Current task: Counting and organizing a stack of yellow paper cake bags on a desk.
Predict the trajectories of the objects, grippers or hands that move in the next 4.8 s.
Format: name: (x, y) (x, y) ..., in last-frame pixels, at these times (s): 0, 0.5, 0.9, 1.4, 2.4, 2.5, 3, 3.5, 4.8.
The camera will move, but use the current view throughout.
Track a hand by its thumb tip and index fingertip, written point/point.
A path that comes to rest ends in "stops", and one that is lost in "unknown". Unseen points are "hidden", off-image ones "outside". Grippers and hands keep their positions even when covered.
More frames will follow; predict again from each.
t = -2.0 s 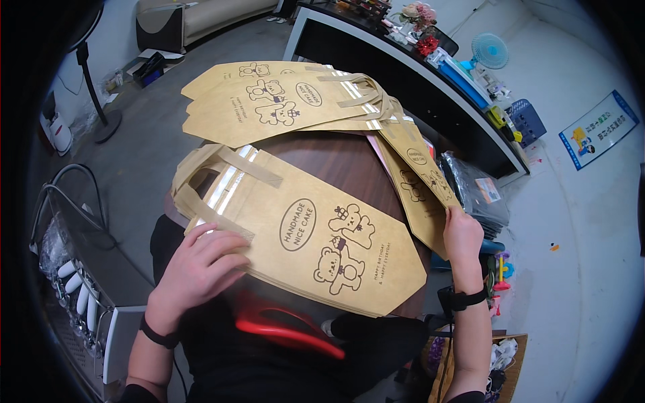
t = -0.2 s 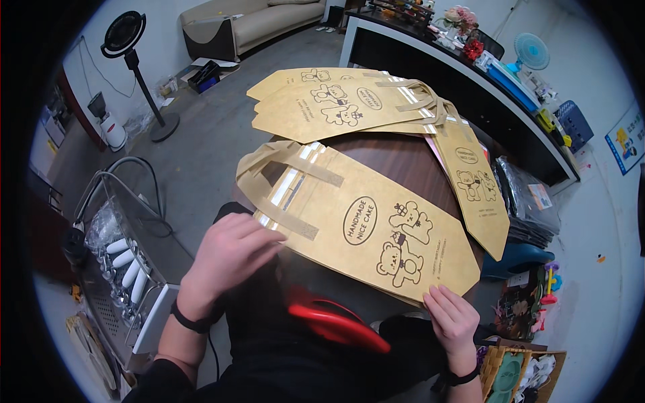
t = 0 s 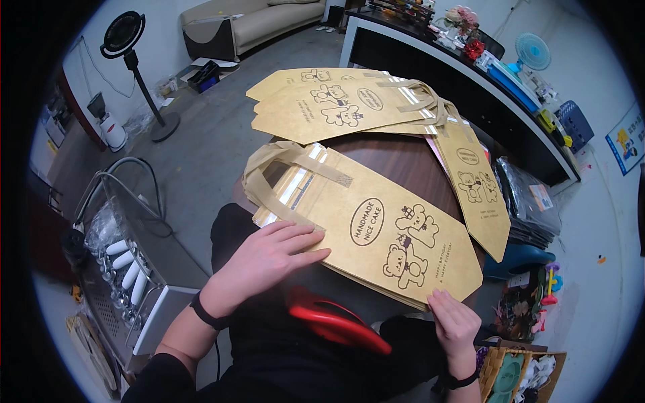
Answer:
thick stack of yellow cake bags: (363, 238) (363, 238) (363, 238) (363, 238) (363, 238) (363, 238) (363, 238) (363, 238) (383, 190)
yellow bear-print cake bag: (473, 173) (473, 173) (473, 173) (463, 167) (461, 162) (386, 207) (371, 225) (370, 225) (392, 176)
left hand: (295, 260)/(315, 248) (280, 245)/(300, 238) (291, 260)/(310, 242) (294, 277)/(315, 252) (288, 261)/(307, 245) (283, 259)/(305, 246) (293, 260)/(313, 235) (287, 259)/(309, 235) (317, 155)/(333, 121)
right hand: (422, 307)/(416, 297) (416, 305)/(417, 296) (445, 269)/(449, 259) (451, 223)/(465, 206) (499, 271)/(497, 246) (451, 293)/(441, 274) (423, 301)/(411, 284) (384, 313)/(396, 277) (463, 207)/(470, 177)

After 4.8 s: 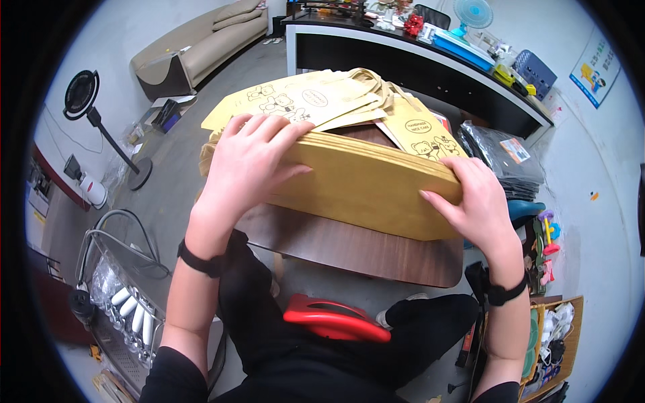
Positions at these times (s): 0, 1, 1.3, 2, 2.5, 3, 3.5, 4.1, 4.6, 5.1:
thick stack of yellow cake bags: (343, 181) (359, 184) (356, 188) (353, 188) (345, 201) (334, 253) (335, 225) stops
yellow bear-print cake bag: (345, 166) (362, 168) (360, 171) (357, 171) (351, 184) (339, 245) (341, 216) stops
small bunch of yellow cake bags: (424, 136) (424, 136) (424, 136) (424, 136) (424, 136) (424, 136) (424, 136) (424, 136) (433, 148) (441, 149)
left hand: (278, 165)/(284, 129) (312, 178)/(321, 133) (289, 179)/(301, 135) (277, 168)/(292, 117) (261, 183)/(254, 159) (245, 251)/(253, 249) (252, 234)/(256, 223) (300, 272)/(302, 235) (325, 296)/(345, 259) (333, 302)/(355, 266)
right hand: (428, 179)/(427, 148) (431, 182)/(430, 156) (424, 174)/(421, 149) (419, 169)/(415, 146) (436, 201)/(433, 181) (393, 300)/(391, 288) (376, 281)/(386, 255) (402, 258)/(412, 246) (452, 196)/(458, 179) (453, 203)/(462, 192)

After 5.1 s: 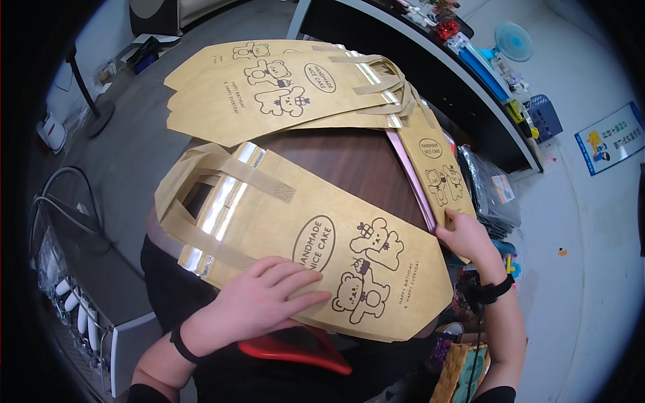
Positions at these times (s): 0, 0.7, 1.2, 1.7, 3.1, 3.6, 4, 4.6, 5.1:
thick stack of yellow cake bags: (317, 250) (317, 250) (317, 250) (317, 250) (317, 247) (319, 251) (310, 202) (307, 209) (311, 255)
small bunch of yellow cake bags: (437, 170) (506, 159) (318, 229) (321, 237) (326, 238) (335, 238) (326, 180) (325, 185) (319, 249)
left hand: (291, 322)/(324, 292) (299, 305)/(328, 274) (260, 311)/(283, 301) (220, 269)/(238, 237) (231, 252)/(266, 225) (207, 189)/(208, 150) (199, 152)/(202, 86) (211, 149)/(201, 102) (192, 211)/(190, 207)
right hand: (431, 228)/(442, 216) (537, 260)/(543, 243) (370, 308)/(374, 287) (342, 308)/(355, 287) (323, 317)/(350, 289) (373, 309)/(394, 289) (390, 246)/(409, 223) (387, 226)/(398, 209) (352, 300)/(356, 291)

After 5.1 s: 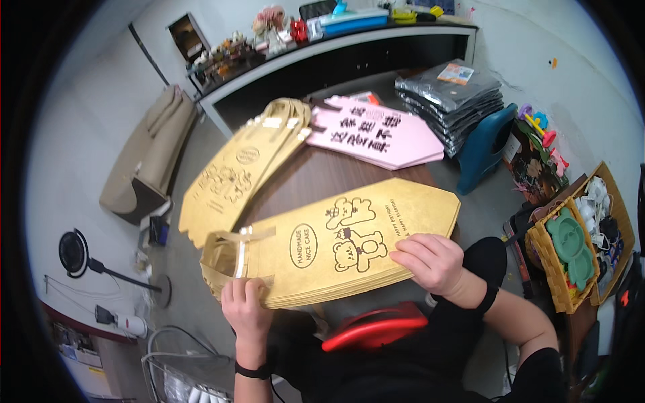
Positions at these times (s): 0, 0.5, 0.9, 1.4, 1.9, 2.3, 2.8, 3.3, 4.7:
small bunch of yellow cake bags: (242, 168) (242, 168) (242, 168) (242, 168) (247, 164) (248, 170) (230, 141) (204, 88) (323, 226)
left hand: (257, 286)/(252, 282) (325, 309)/(295, 284) (366, 305)/(343, 282) (339, 346)/(318, 326) (272, 199)/(257, 176) (256, 202)/(252, 192) (207, 176)/(209, 162) (158, 131)/(164, 121) (305, 284)/(293, 253)
right hand: (397, 260)/(389, 252) (410, 235)/(415, 206) (413, 168)/(410, 141) (419, 157)/(417, 137) (404, 281)/(414, 252) (386, 295)/(400, 265) (380, 285)/(394, 256) (391, 269)/(392, 237) (421, 240)/(405, 236)

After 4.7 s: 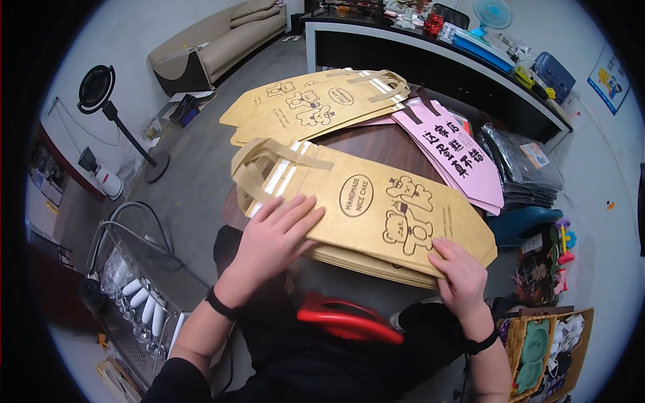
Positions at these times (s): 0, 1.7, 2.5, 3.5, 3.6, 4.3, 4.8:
thick stack of yellow cake bags: (358, 254) (358, 254) (358, 254) (358, 254) (365, 221) (362, 221) (384, 188)
small bunch of yellow cake bags: (370, 204) (359, 219) (354, 217) (360, 219) (352, 222) (343, 237) (359, 193)
left hand: (308, 243)/(318, 208) (279, 252)/(291, 231) (267, 247)/(280, 227) (287, 181)/(304, 159) (297, 172)/(321, 144) (281, 196)/(304, 163) (276, 159)/(290, 123)
right hand: (433, 267)/(425, 256) (388, 292)/(397, 263) (389, 291)/(389, 261) (419, 246)/(421, 210) (406, 226)/(410, 188) (405, 251)/(411, 209) (415, 240)/(426, 198)

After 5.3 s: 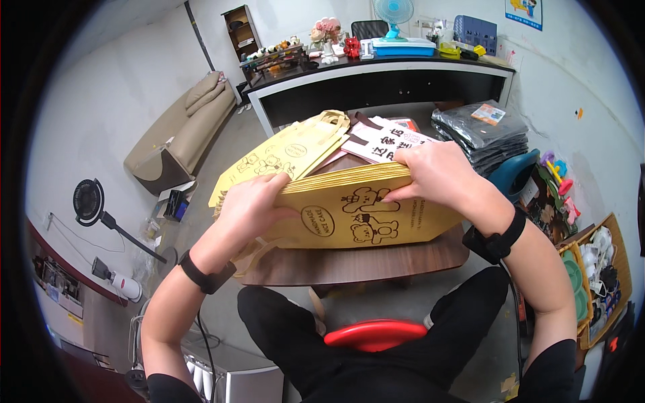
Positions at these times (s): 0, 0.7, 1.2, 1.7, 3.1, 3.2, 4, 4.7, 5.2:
thick stack of yellow cake bags: (341, 207) (340, 214) (340, 219) (347, 215) (352, 214) (356, 213) (354, 241) stops
small bunch of yellow cake bags: (342, 217) (342, 226) (336, 232) (347, 225) (360, 224) (365, 223) (354, 237) stops
left hand: (287, 214)/(275, 192) (284, 228)/(277, 170) (273, 223)/(264, 193) (285, 223)/(280, 190) (257, 225)/(246, 204) (263, 223)/(253, 200) (311, 312)/(315, 270) (270, 279)/(283, 257) (308, 295)/(315, 264)
right hand: (369, 210)/(375, 179) (371, 187)/(378, 175) (333, 164)/(346, 165) (422, 184)/(418, 191) (462, 198)/(467, 174) (472, 188)/(476, 165) (410, 295)/(405, 251) (358, 283)/(363, 244) (381, 296)/(382, 254)

